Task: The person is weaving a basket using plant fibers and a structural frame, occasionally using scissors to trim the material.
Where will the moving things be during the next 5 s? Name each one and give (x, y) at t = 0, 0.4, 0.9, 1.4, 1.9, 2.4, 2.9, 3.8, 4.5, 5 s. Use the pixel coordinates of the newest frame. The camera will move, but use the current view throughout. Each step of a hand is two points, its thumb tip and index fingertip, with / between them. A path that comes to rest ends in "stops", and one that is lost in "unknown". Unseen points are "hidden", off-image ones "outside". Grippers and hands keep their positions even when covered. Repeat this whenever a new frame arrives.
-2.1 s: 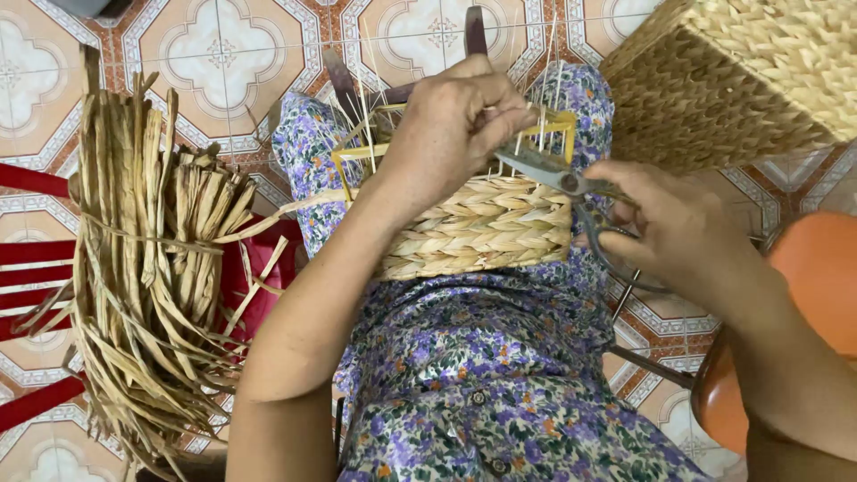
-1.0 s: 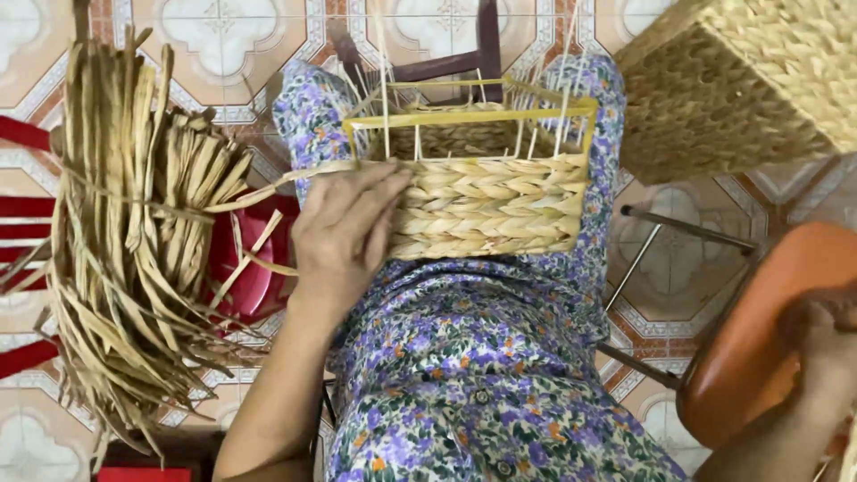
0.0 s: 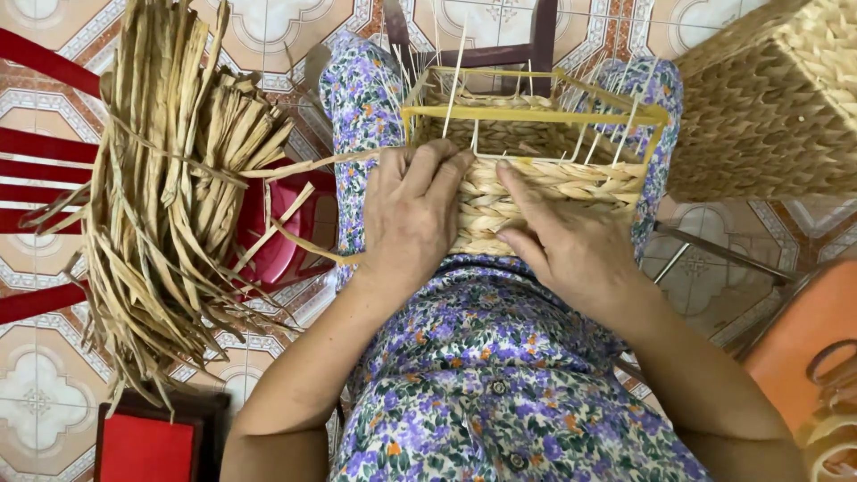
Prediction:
metal scissors: (838, 364) (838, 364) (838, 364) (838, 364) (838, 364) (838, 364) (838, 364) (838, 364) outside outside
flat dried fiber strip: hidden hidden hidden hidden hidden outside outside (764, 205) (611, 113) (606, 157)
left hand: (454, 184)/(466, 151) (453, 186)/(462, 152) (534, 165)/(569, 128) (558, 160)/(567, 149) (517, 144)/(511, 136) (513, 141)/(514, 130) (518, 143)/(521, 126) (648, 181)/(664, 159) (618, 124)/(634, 72) (613, 113)/(654, 97)
right hand: (501, 239)/(505, 165) (473, 234)/(497, 154) (551, 236)/(579, 160) (517, 246)/(563, 165) (841, 253)/outside outside outside outside (836, 334)/(842, 347) outside

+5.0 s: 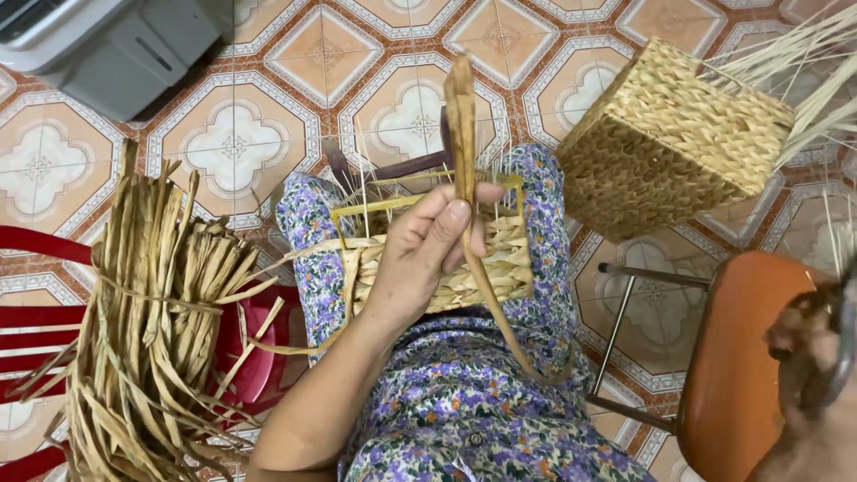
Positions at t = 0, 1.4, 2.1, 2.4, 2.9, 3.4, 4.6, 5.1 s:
metal scissors: (844, 335) (676, 249) (799, 280) (809, 332) (775, 335) stops
flat dried fiber strip: (469, 234) (426, 164) (407, 171) (446, 198) (500, 241) (507, 248) (507, 218) (521, 228)
left hand: (459, 205)/(491, 188) (239, 166)/(267, 156) (282, 186)/(295, 154) (385, 203)/(368, 161) (478, 237)/(465, 206) (498, 257)/(492, 234) (506, 229)/(498, 222) (517, 254)/(506, 249)
right hand: (778, 339)/(783, 309) (641, 261)/(615, 242) (731, 298)/(770, 289) (768, 354)/(806, 351) (797, 329)/(809, 330) (517, 248)/(507, 213) (523, 217)/(529, 202) (536, 193)/(534, 186)

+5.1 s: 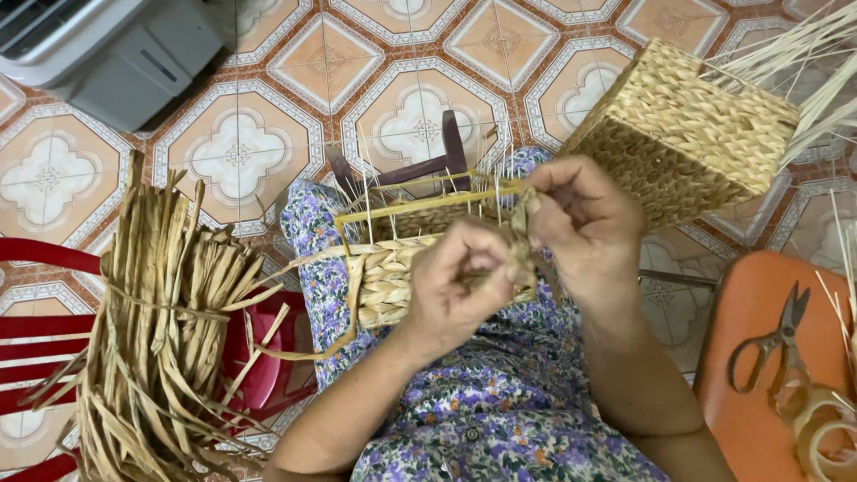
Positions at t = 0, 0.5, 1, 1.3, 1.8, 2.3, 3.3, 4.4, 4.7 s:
flat dried fiber strip: (520, 234) (492, 208) (512, 210) (497, 206) (499, 210) (490, 206) (471, 201) (438, 199) (437, 205)
left hand: (516, 261)/(505, 256) (484, 222)/(485, 204) (508, 228)/(501, 200) (454, 202)/(473, 189) (506, 219)/(497, 190) (459, 194)/(482, 192) (460, 194)/(489, 198) (476, 187)/(485, 183) (487, 197)/(494, 186)
right hand: (533, 198)/(531, 191) (508, 218)/(513, 190) (544, 196)/(547, 190) (531, 213)/(544, 181) (545, 195)/(539, 189) (506, 209)/(516, 191) (535, 195)/(534, 190) (510, 202)/(520, 189) (535, 189)/(534, 182)

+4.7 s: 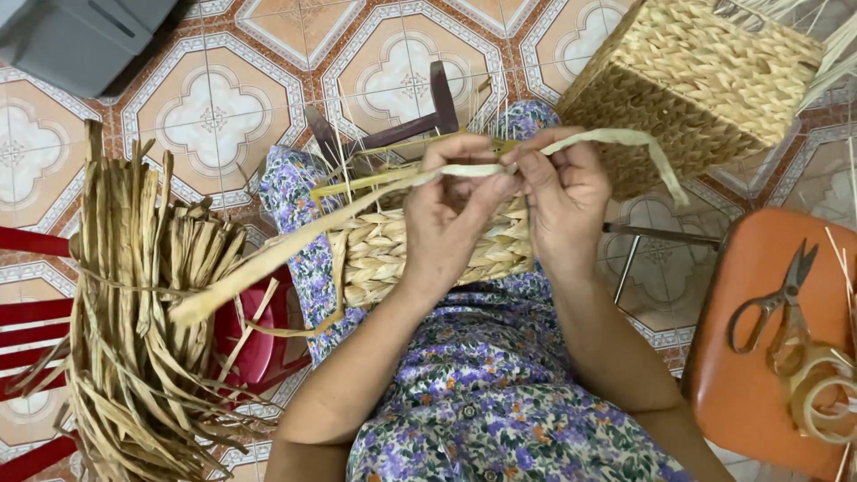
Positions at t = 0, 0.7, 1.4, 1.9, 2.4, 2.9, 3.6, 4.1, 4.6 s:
flat dried fiber strip: (422, 178) (434, 164) (379, 144) (494, 197) (512, 234) (512, 215) (464, 238) (470, 239) (481, 227)
left hand: (476, 168)/(483, 155) (435, 156)/(456, 160) (430, 187)/(439, 165) (443, 232)/(455, 217) (462, 269)/(470, 263) (478, 310)/(489, 300) (485, 374)/(493, 300) (591, 345)/(609, 292) (643, 441)/(666, 392)
right hand: (529, 156)/(528, 149) (557, 147)/(548, 139) outside outside (551, 186)/(534, 176) (510, 222)/(500, 223) (466, 255)/(473, 253) (472, 254)/(481, 255) (481, 237)/(486, 237)

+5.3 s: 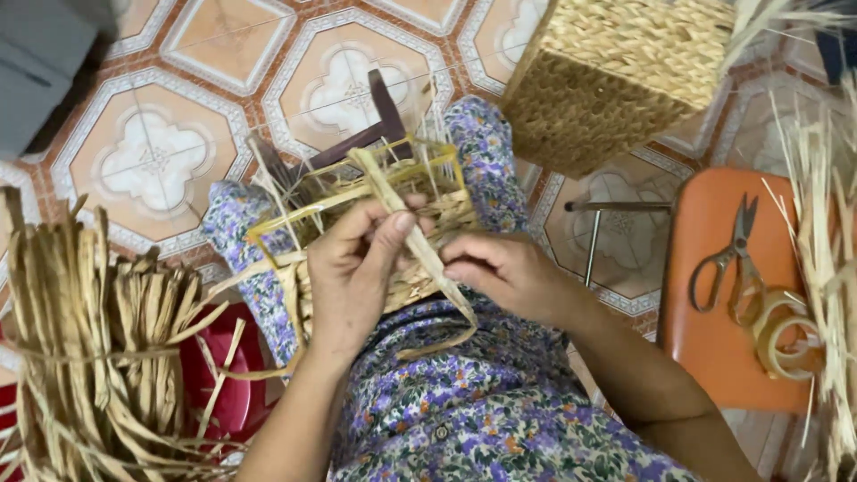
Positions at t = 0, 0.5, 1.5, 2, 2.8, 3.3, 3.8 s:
metal scissors: (737, 252) (734, 255) (586, 264) (489, 258) (557, 172) (520, 198) (528, 210)
flat dried fiber strip: (422, 252) (449, 248) (477, 276) (467, 273) (371, 265) (361, 287) (360, 290)
left hand: (403, 220)/(416, 202) (411, 221)/(426, 208) (449, 236)/(445, 241) (448, 245)/(444, 244) (369, 259)/(386, 248) (354, 293)/(365, 276) (346, 301)/(357, 285)
right hand: (449, 273)/(442, 262) (713, 280)/(738, 276) (563, 279)/(577, 207) (481, 313)/(483, 227) (594, 252)/(549, 147) (593, 261)/(504, 177) (602, 240)/(522, 183)

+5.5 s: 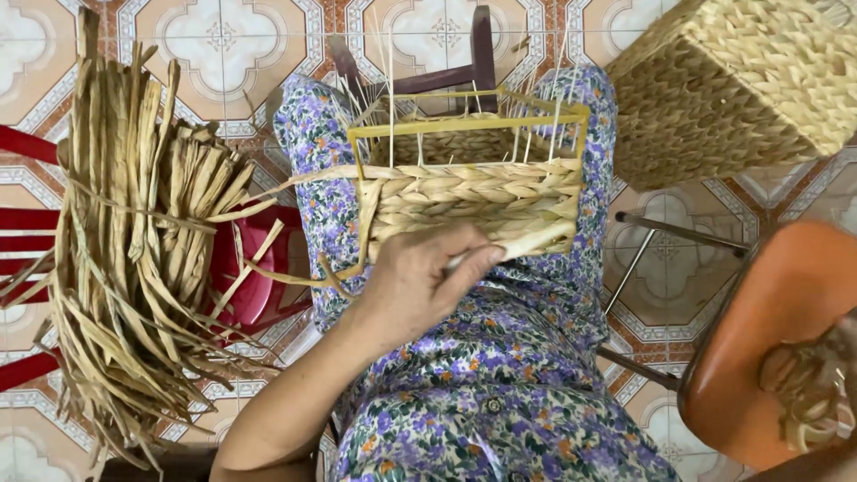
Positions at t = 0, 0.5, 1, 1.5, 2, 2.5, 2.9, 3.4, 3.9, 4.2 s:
unfinished woven basket with yellow frame: (471, 190) (471, 190) (471, 190) (452, 208) (467, 211) (465, 209) (452, 206) (459, 207) (462, 200) (465, 200)
flat dried fiber strip: (502, 250) (515, 270) (472, 241) (510, 207) (475, 201) (485, 205) (484, 208) (506, 226) (549, 218) (494, 64)
left hand: (496, 253)/(483, 260) (474, 275)/(461, 271) (379, 245)/(366, 243) (385, 213)/(380, 202) (390, 195)/(396, 186) (390, 200)/(392, 207) (396, 207)/(382, 199) (419, 200)/(414, 184) (418, 194)/(418, 172) (422, 189)/(420, 174)

